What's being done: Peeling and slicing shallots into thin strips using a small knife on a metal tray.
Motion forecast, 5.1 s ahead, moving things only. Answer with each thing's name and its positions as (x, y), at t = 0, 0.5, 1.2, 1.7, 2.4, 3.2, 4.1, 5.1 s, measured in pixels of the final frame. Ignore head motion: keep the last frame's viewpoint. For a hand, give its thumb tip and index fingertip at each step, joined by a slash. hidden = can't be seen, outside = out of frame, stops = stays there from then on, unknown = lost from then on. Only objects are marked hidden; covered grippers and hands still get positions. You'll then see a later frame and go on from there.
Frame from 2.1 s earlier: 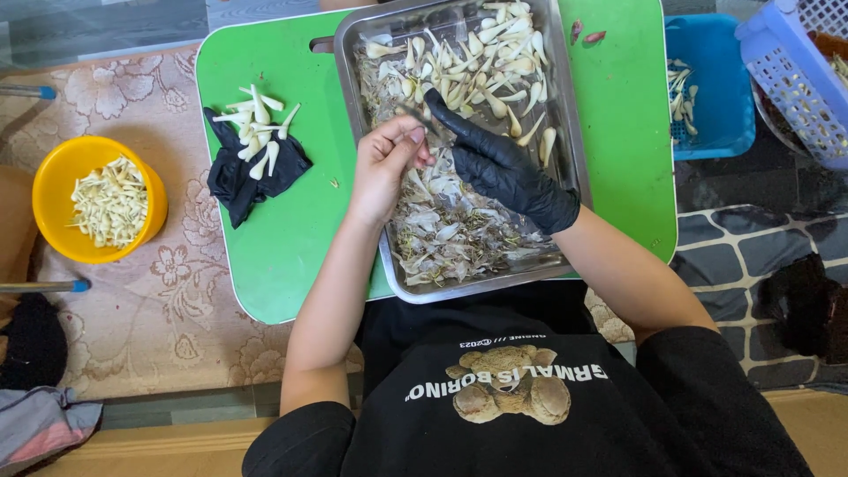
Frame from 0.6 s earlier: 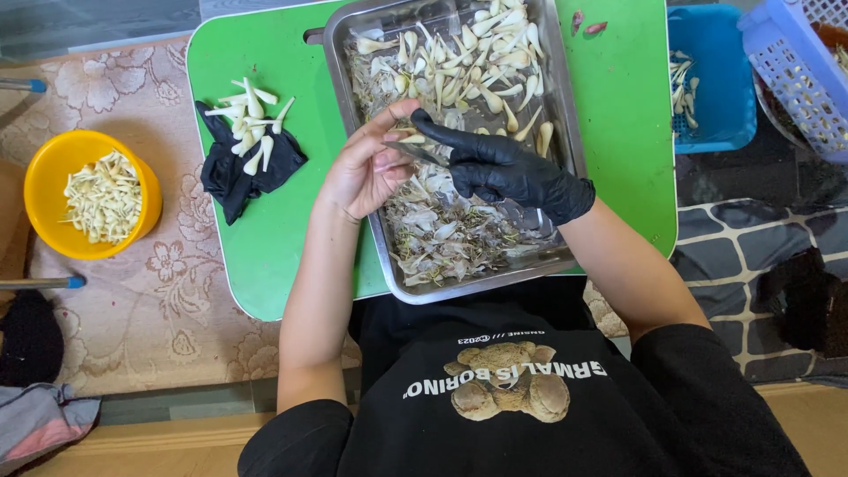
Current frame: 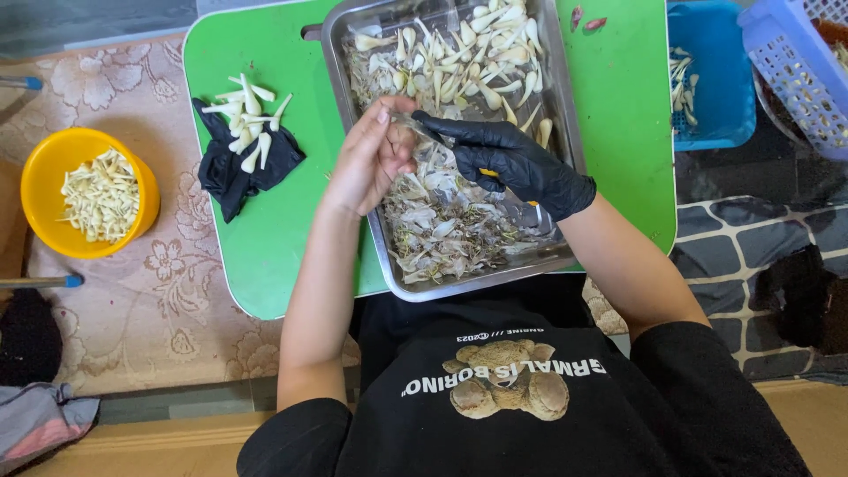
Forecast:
small knife with orange handle: (466, 159) (468, 160) (470, 158) (469, 157) (479, 149) (478, 146) (471, 161) (472, 155)
small pale shallot: (401, 121) (410, 118) (409, 110) (408, 115) (407, 112) (416, 109) (429, 125) (410, 116)
left hand: (386, 110)/(414, 97) (420, 128)/(412, 118) (416, 121)/(414, 113) (416, 120)/(414, 112) (407, 114)/(394, 105) (415, 120)/(394, 95) (434, 132)/(425, 118) (418, 116)/(402, 107)
right hand: (456, 148)/(431, 116) (459, 149)/(435, 117) (459, 144)/(434, 112) (460, 143)/(435, 110) (468, 129)/(447, 94) (460, 130)/(438, 67) (459, 145)/(442, 112) (462, 143)/(443, 100)

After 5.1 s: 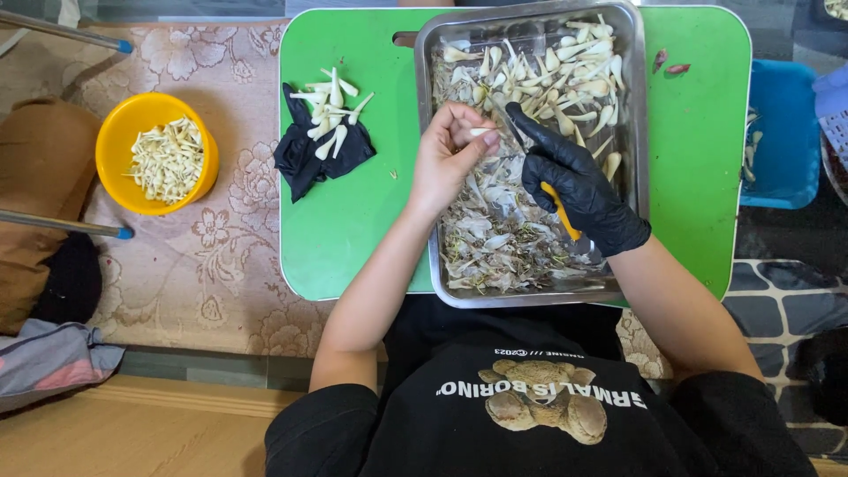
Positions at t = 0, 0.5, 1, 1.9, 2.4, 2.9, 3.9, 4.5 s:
small knife with orange handle: (541, 178) (532, 183) (540, 174) (534, 179) (543, 140) (539, 148) (529, 143) (534, 179)
small pale shallot: (482, 131) (485, 137) (490, 129) (489, 140) (524, 177) (475, 153) (374, 104) (374, 104)
left hand: (494, 133)/(479, 122) (490, 132)/(487, 128) (491, 135)/(494, 122) (496, 146)/(492, 140) (518, 184)/(526, 178) (305, 81)/(295, 61) (470, 134)/(475, 127) (493, 129)/(485, 112)
right hand: (533, 164)/(521, 121) (525, 169)/(512, 128) (536, 161)/(521, 118) (522, 164)/(515, 128) (539, 136)/(541, 105) (533, 151)/(529, 101) (521, 142)/(525, 95) (524, 163)/(508, 123)

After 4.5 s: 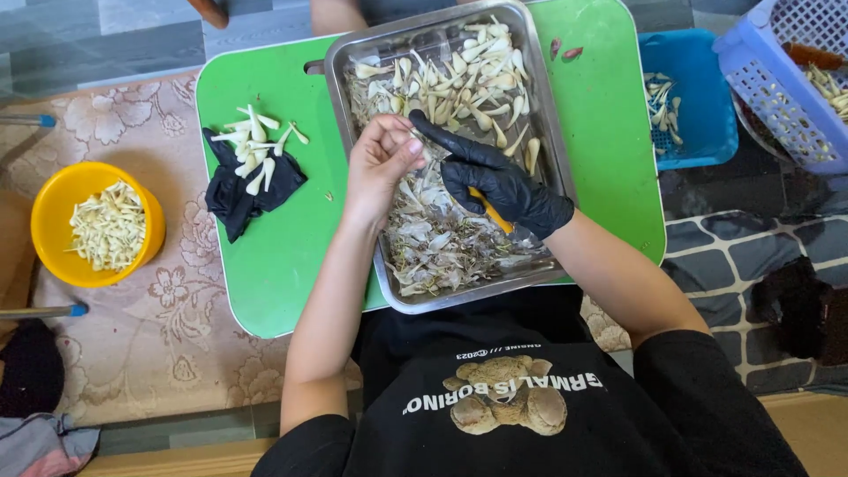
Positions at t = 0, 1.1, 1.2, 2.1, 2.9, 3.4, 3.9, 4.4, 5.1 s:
right hand: (450, 168)/(428, 132) (453, 168)/(429, 136) (454, 167)/(431, 138) (455, 159)/(439, 130) (454, 159)/(438, 129) (445, 168)/(429, 120) (461, 147)/(444, 112) (443, 171)/(423, 127) (452, 163)/(431, 128)

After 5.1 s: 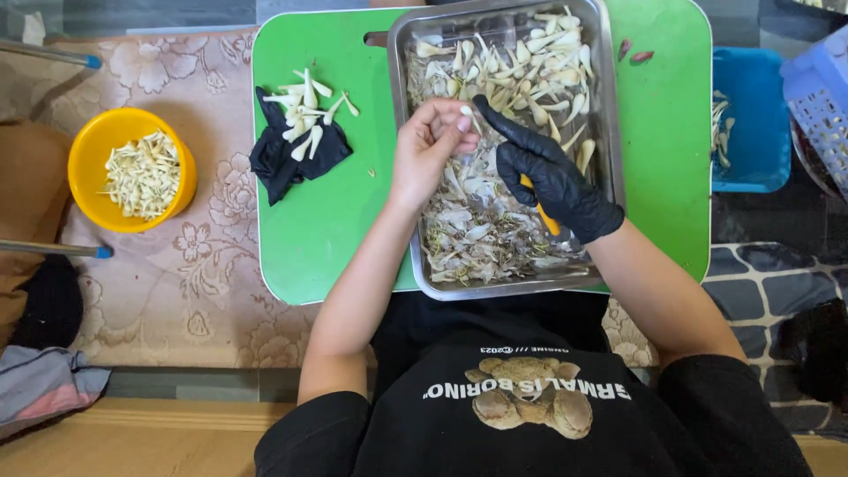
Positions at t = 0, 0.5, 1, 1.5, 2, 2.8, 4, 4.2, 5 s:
small pale shallot: (465, 113) (470, 116) (470, 114) (462, 114) (475, 118) (476, 120) (454, 117) (453, 119) (478, 141)
left hand: (464, 118)/(466, 104) (468, 120)/(472, 107) (468, 122)/(472, 106) (466, 124)/(463, 102) (477, 128)/(477, 105) (474, 128)/(480, 110) (457, 117)/(448, 108) (458, 119)/(448, 110) (488, 147)/(494, 138)
right hand: (509, 152)/(492, 114) (510, 150)/(492, 116) (509, 153)/(489, 114) (507, 151)/(485, 116) (516, 146)/(497, 101) (523, 140)/(508, 101) (510, 157)/(490, 112) (510, 158)/(491, 120) (512, 143)/(501, 111)

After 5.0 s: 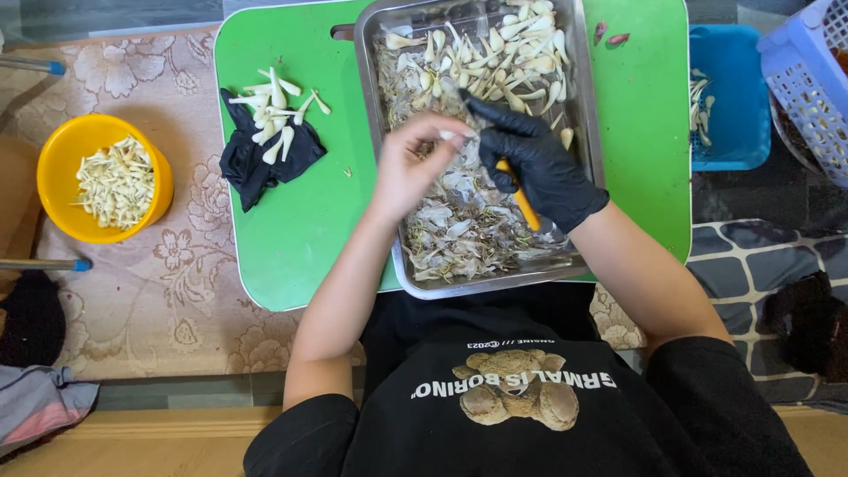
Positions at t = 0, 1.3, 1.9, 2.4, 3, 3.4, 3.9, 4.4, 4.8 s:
small knife with orange handle: (498, 158) (537, 111) (535, 124) (535, 115) (537, 112) (534, 113) (511, 132) (522, 132) (515, 134)
left hand: (462, 141)/(467, 131) (529, 386)/(528, 396) unknown
right hand: (486, 136)/(473, 103) (542, 76)/(525, 43) (537, 84)/(517, 53) (541, 81)/(522, 53) (540, 80)/(521, 50) (536, 86)/(516, 58) (509, 110)/(499, 70) (522, 101)/(509, 69) (513, 113)/(500, 78)

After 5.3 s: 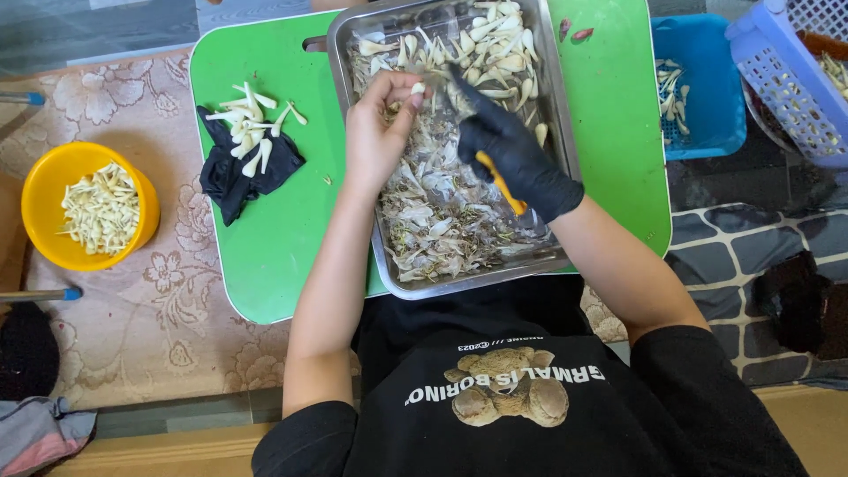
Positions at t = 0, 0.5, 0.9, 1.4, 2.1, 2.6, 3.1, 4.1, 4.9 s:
plump pale shallot: (417, 89) (413, 106) (414, 109) (431, 106) (421, 100) (427, 109) (411, 104) (403, 95) (419, 114)
left hand: (418, 101)/(418, 88) (414, 114)/(421, 93) (418, 116)/(418, 114) (434, 114)/(428, 111) (422, 111)/(412, 91) (426, 112)/(420, 100) (417, 108)/(407, 88) (399, 103)/(394, 88) (421, 114)/(424, 117)
right hand: (460, 132)/(457, 69) (453, 151)/(437, 99) (453, 148)/(437, 102) (460, 133)/(446, 96) (461, 142)/(439, 89) (465, 136)/(443, 102) (470, 127)/(450, 101) (465, 134)/(441, 97) (456, 149)/(432, 98)

